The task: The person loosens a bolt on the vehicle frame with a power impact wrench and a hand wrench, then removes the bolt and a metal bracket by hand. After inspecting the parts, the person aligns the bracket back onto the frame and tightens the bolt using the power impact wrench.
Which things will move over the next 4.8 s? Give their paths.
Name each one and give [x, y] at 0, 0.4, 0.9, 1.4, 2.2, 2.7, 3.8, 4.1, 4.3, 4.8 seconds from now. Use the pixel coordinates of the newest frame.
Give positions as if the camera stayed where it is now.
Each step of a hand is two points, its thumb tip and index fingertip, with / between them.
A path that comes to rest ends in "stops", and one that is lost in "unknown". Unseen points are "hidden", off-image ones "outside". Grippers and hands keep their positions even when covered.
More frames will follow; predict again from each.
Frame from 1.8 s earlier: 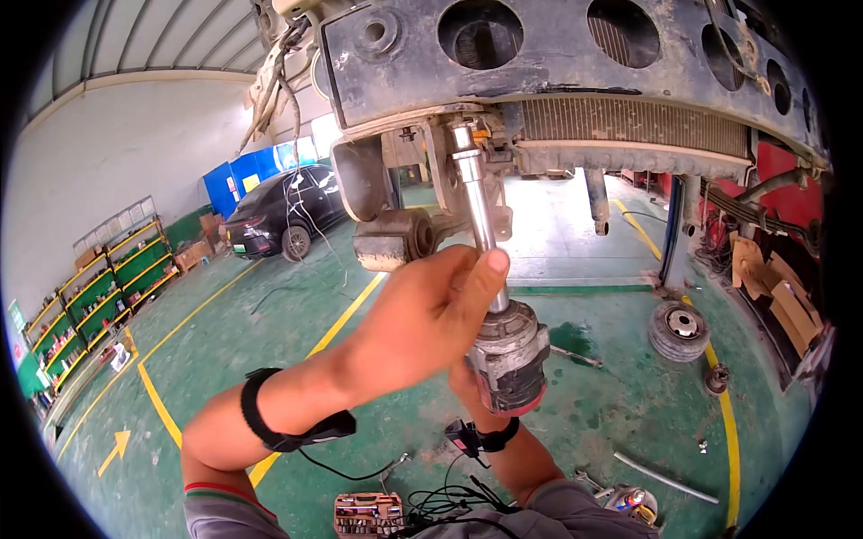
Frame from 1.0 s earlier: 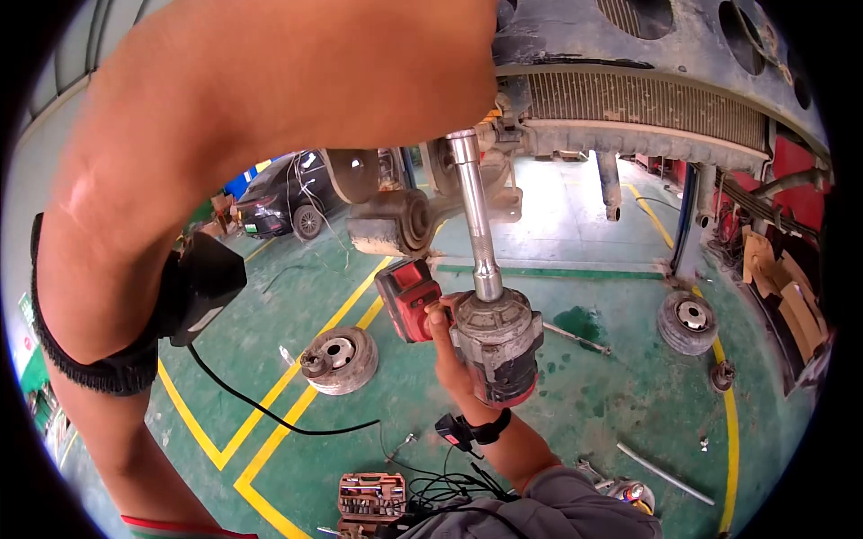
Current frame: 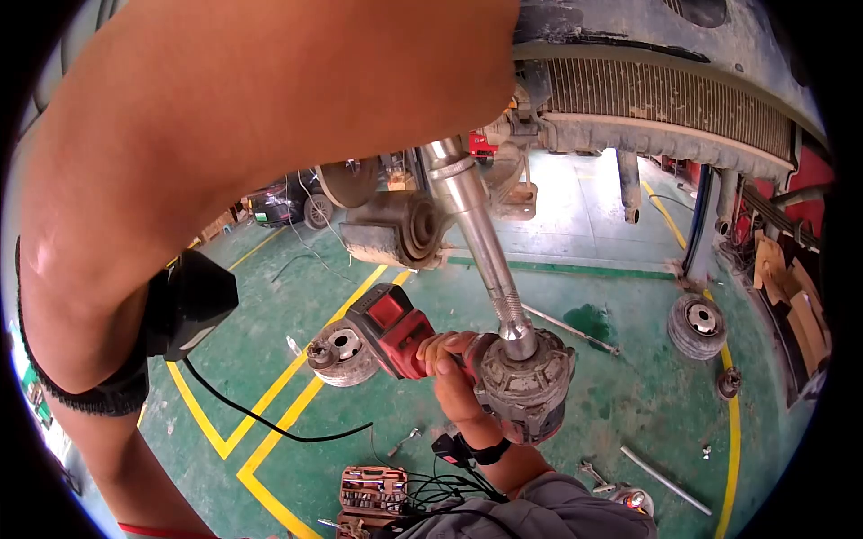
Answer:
red cordless impact wrench with socket extension: [519, 380] [517, 360] [513, 354] [510, 352] [543, 381] [540, 375] [525, 389] [553, 434] [557, 460] [567, 467]
left hand: [496, 29]/[431, 31] [457, 30]/[417, 14] [422, 27]/[418, 30] [425, 26]/[429, 30] [478, 149]/[572, 134] [473, 166]/[527, 142] [386, 404]/[392, 407] [457, 439]/[457, 443] [496, 459]/[491, 461] [530, 459]/[533, 453]
right hand: [435, 358]/[445, 339] [436, 346]/[441, 326] [429, 342]/[435, 320] [428, 345]/[433, 324] [470, 373]/[476, 353] [468, 376]/[472, 355] [500, 400]/[494, 393] [538, 445]/[532, 442] [545, 470]/[542, 467] [558, 474]/[557, 470]

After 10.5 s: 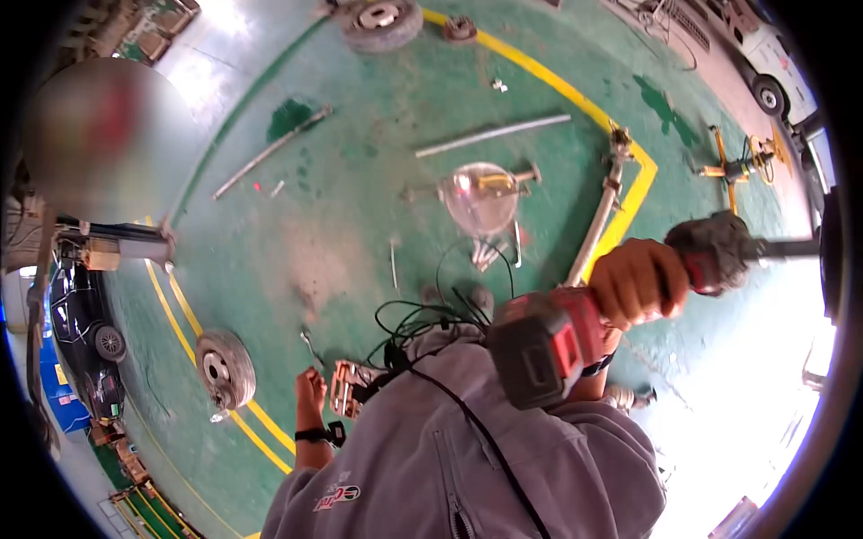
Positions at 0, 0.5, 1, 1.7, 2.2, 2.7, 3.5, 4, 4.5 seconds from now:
red cordless impact wrench with socket extension: [707, 256] [721, 324] [595, 94] hidden hidden outside hidden hidden hidden
left hand: [312, 368]/[311, 368] [302, 319]/[306, 320] [246, 105]/[283, 68] [180, 16]/outside [166, 3]/outside [166, 0]/outside outside outside outside
right hand: [674, 316]/[675, 307] [679, 357]/[687, 347] [544, 130]/[536, 99] unknown

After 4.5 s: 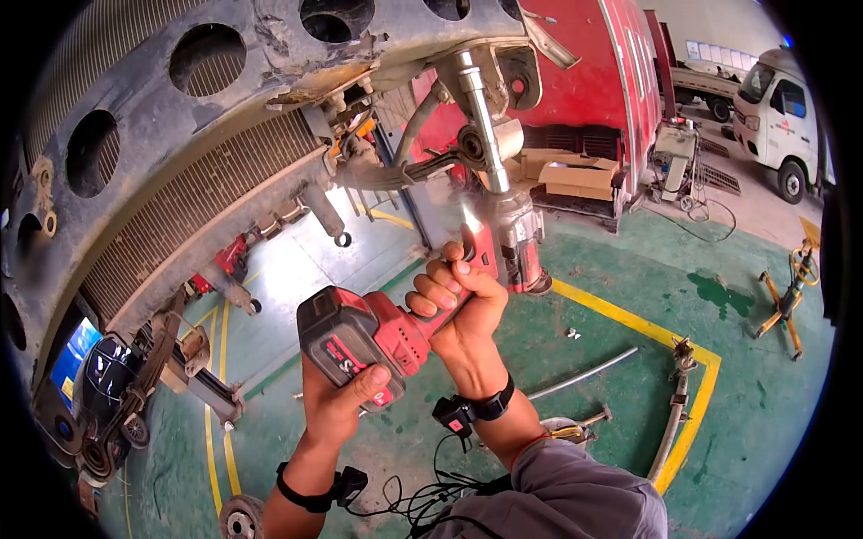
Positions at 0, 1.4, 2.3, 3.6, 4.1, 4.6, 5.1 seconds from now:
left hand: [384, 365]/[359, 321] [375, 362]/[353, 311] [374, 361]/[353, 312] [374, 362]/[352, 310] [368, 358]/[354, 309] stops

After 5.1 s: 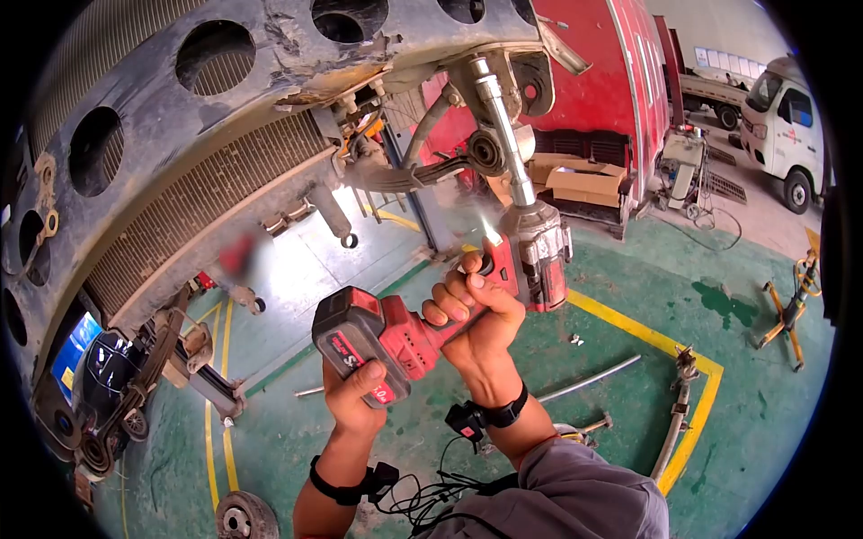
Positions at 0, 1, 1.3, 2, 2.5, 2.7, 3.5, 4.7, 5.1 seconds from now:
red cordless impact wrench with socket extension: [529, 256] [529, 252] [525, 249] [528, 255] [528, 254] [530, 255] [535, 259] [565, 314] [565, 378]
silver bolt: hidden hidden hidden hidden hidden hidden hidden [518, 138] [502, 237]
left hand: [371, 364]/[360, 311] [370, 368]/[359, 308] [375, 376]/[358, 312] [375, 376]/[359, 317] [375, 379]/[361, 318] [378, 373]/[358, 318] [375, 373]/[364, 321] [523, 146]/[533, 139] [502, 259]/[517, 239]
right hand: [478, 275]/[474, 265] [491, 267]/[482, 277] [490, 269]/[483, 283] [487, 270]/[483, 286] [489, 271]/[483, 284] [488, 272]/[484, 284] [494, 277]/[486, 284] [531, 349]/[517, 339] [536, 423]/[522, 414]

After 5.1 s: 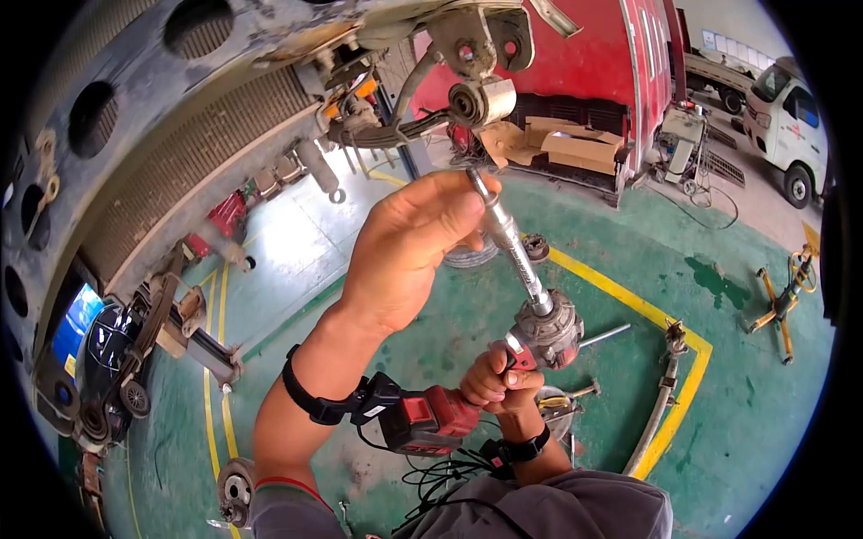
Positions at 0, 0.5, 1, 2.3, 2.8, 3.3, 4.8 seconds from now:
red cordless impact wrench with socket extension: [545, 331] [511, 464] [525, 504] [400, 473] [391, 470] [544, 421] [704, 398]
silver bolt: [477, 183] [421, 363] [358, 496] hidden hidden hidden hidden
left hand: [471, 199]/[489, 181] [381, 433]/[405, 406] [347, 517]/[374, 452] outside outside outside [415, 535]/outside
right hand: [515, 377]/[501, 366] [485, 502]/[469, 495] [503, 536]/[487, 533] [440, 496]/[430, 487] [418, 484]/[417, 501] [545, 471]/[527, 472] [692, 436]/[694, 428]

